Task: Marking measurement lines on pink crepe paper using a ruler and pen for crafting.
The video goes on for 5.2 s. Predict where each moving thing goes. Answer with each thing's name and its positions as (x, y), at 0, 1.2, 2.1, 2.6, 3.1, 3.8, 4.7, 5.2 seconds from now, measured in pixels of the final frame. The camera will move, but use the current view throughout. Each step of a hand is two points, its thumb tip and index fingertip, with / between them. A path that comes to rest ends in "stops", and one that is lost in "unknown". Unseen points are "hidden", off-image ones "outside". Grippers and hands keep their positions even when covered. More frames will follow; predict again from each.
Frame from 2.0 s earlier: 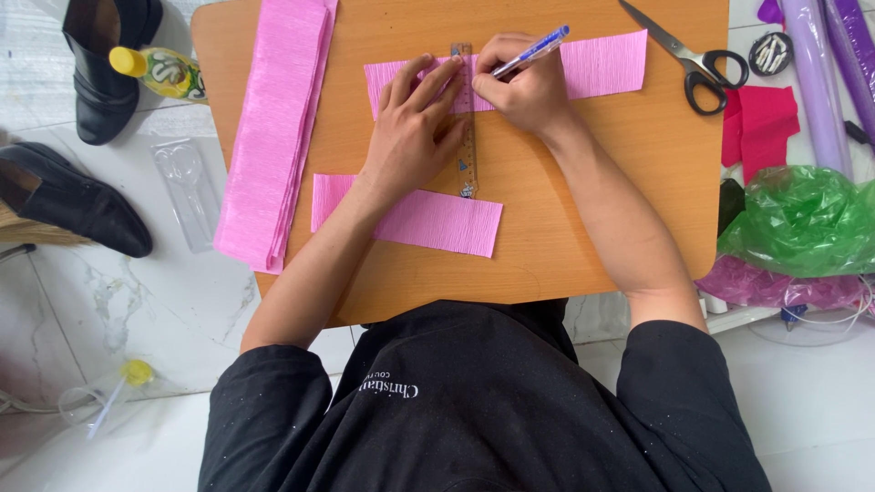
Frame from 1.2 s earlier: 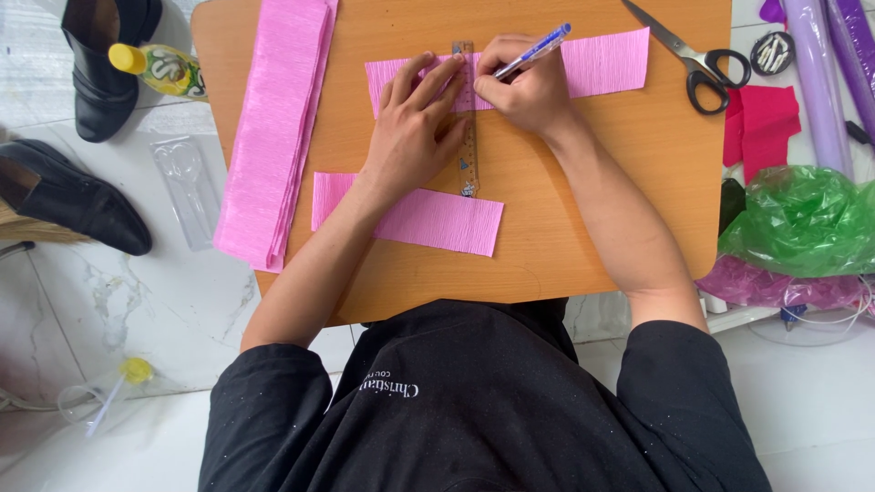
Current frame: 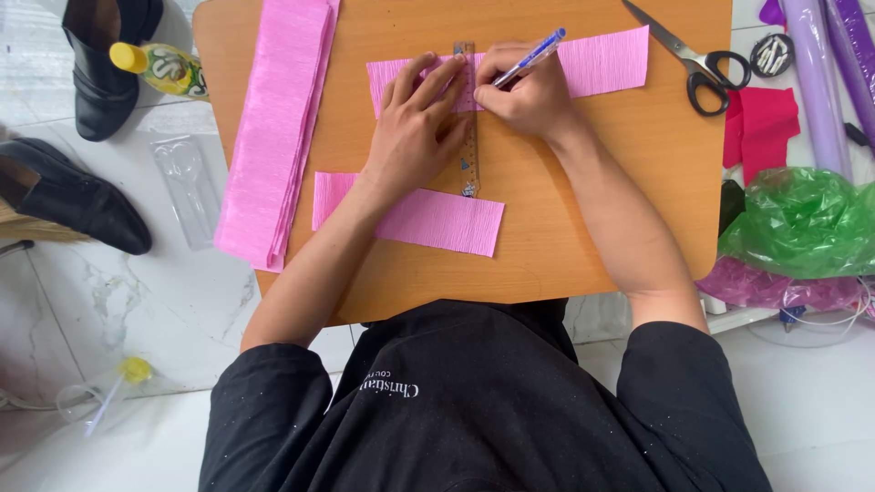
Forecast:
blue and white ballpoint pen: (525, 60) (532, 71) (552, 58) (678, 36) (556, 90) (545, 96) (534, 103) (583, 84)
clear plastic ruler: (468, 120) (466, 120) (466, 123) (460, 118) (470, 133) (482, 128) (479, 135) (502, 136)
long pink crepe paper strip: (509, 72) (509, 72) (509, 72) (509, 72) (511, 77) (518, 75) (519, 105) (534, 121)
left hand: (464, 122)/(460, 75) (465, 123)/(460, 77) (460, 125)/(457, 80) (445, 118)/(451, 76) (453, 125)/(453, 89) (480, 134)/(443, 109) (469, 148)/(454, 119) (471, 147)/(457, 112)
right hand: (479, 89)/(485, 90) (481, 95)/(487, 96) (492, 84)/(498, 86) outside (519, 87)/(529, 58) (512, 88)/(518, 70) (503, 89)/(505, 75) (537, 66)/(534, 58)

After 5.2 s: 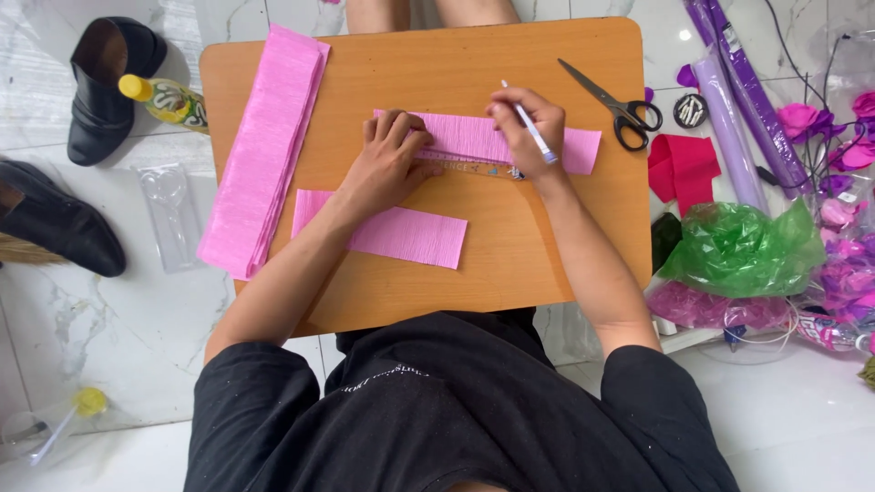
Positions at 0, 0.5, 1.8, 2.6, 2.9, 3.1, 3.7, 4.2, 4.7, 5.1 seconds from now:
blue and white ballpoint pen: (529, 124) (625, 120) (509, 154) (506, 160) stops
right hand: (492, 109)/(490, 102) (629, 75)/(603, 56) (496, 164)/(493, 146) (489, 164)/(489, 153) stops

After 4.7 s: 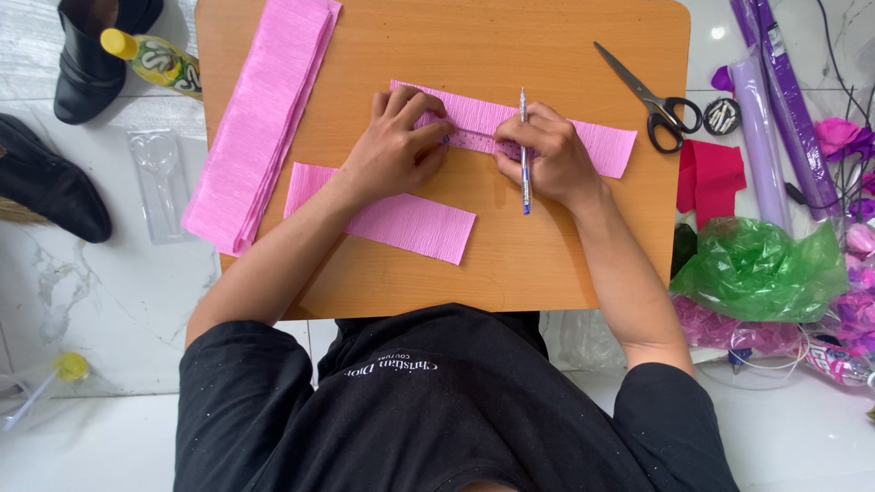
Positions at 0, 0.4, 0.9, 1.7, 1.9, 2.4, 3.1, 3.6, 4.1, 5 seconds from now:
blue and white ballpoint pen: (525, 152) (524, 151) (522, 151) (522, 151) (520, 153) (522, 151) (509, 104) (499, 94) (501, 94) (521, 61)
clear plastic ruler: (492, 145) (491, 145) (491, 144) (490, 144) (494, 146) (505, 146) (509, 152) (507, 148) (510, 148) (497, 167)
left hand: (442, 150)/(449, 132) (443, 151)/(448, 133) (437, 144)/(449, 127) (439, 140)/(445, 127) (448, 153)/(454, 137) (500, 229)/(471, 151) (504, 232)/(464, 156) (505, 229)/(463, 157) (505, 228)/(464, 157) (497, 214)/(473, 157)
right hand: (497, 149)/(501, 144) (498, 149)/(502, 143) (497, 149)/(500, 144) (497, 150)/(501, 144) (496, 151)/(500, 145) (498, 150)/(503, 143) (470, 124)/(459, 117) (455, 118)/(457, 118) (455, 119)/(456, 118) (474, 90)/(474, 89)

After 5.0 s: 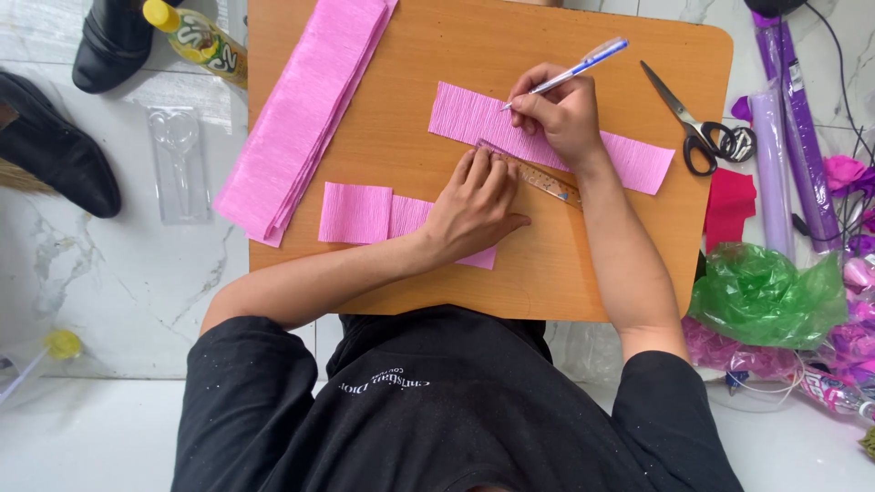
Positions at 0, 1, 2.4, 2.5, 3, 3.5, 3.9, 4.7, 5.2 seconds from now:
blue and white ballpoint pen: (566, 75) (544, 122) (535, 133) (535, 134) (538, 136) stops
clear plastic ruler: (530, 175) (519, 180) (472, 177) (472, 180) (475, 181) (476, 180) (473, 176) (477, 174) (481, 169)
left hand: (525, 221)/(509, 163) (497, 162)/(459, 142) (470, 148)/(474, 101) (473, 150)/(479, 109) (474, 149)/(484, 114) (481, 163)/(484, 109) (479, 160)/(482, 109) (478, 165)/(487, 107) (489, 168)/(490, 107)
right hand: (516, 99)/(516, 98) (511, 123)/(514, 100) (505, 126)/(503, 114) (507, 127)/(502, 115) outside outside (507, 133)/(515, 114) (503, 135)/(504, 116) (503, 137)/(506, 112)

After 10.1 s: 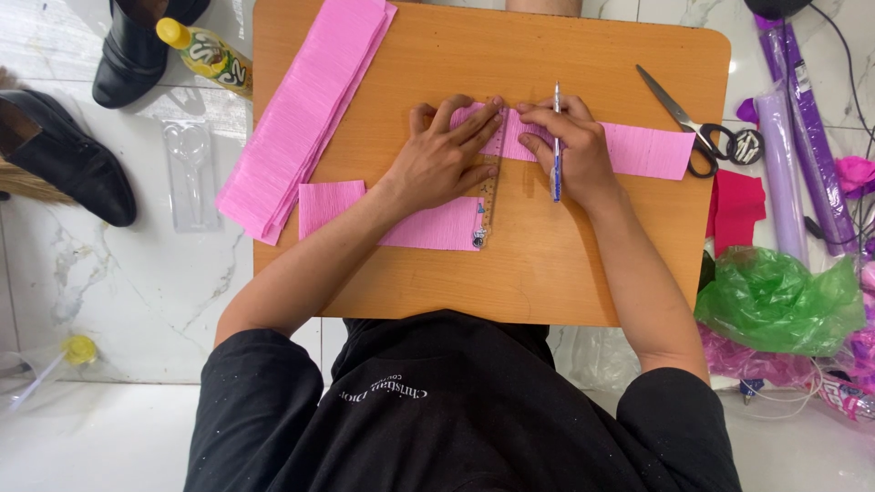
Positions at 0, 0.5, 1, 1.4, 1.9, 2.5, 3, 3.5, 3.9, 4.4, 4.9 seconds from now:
blue and white ballpoint pen: (558, 142) (556, 143) (569, 139) (574, 117) (566, 119) stops
right hand: (519, 139)/(522, 118) (518, 139)/(519, 118) (540, 123)/(534, 109) (544, 107)/(521, 101) (526, 111)/(529, 113) stops

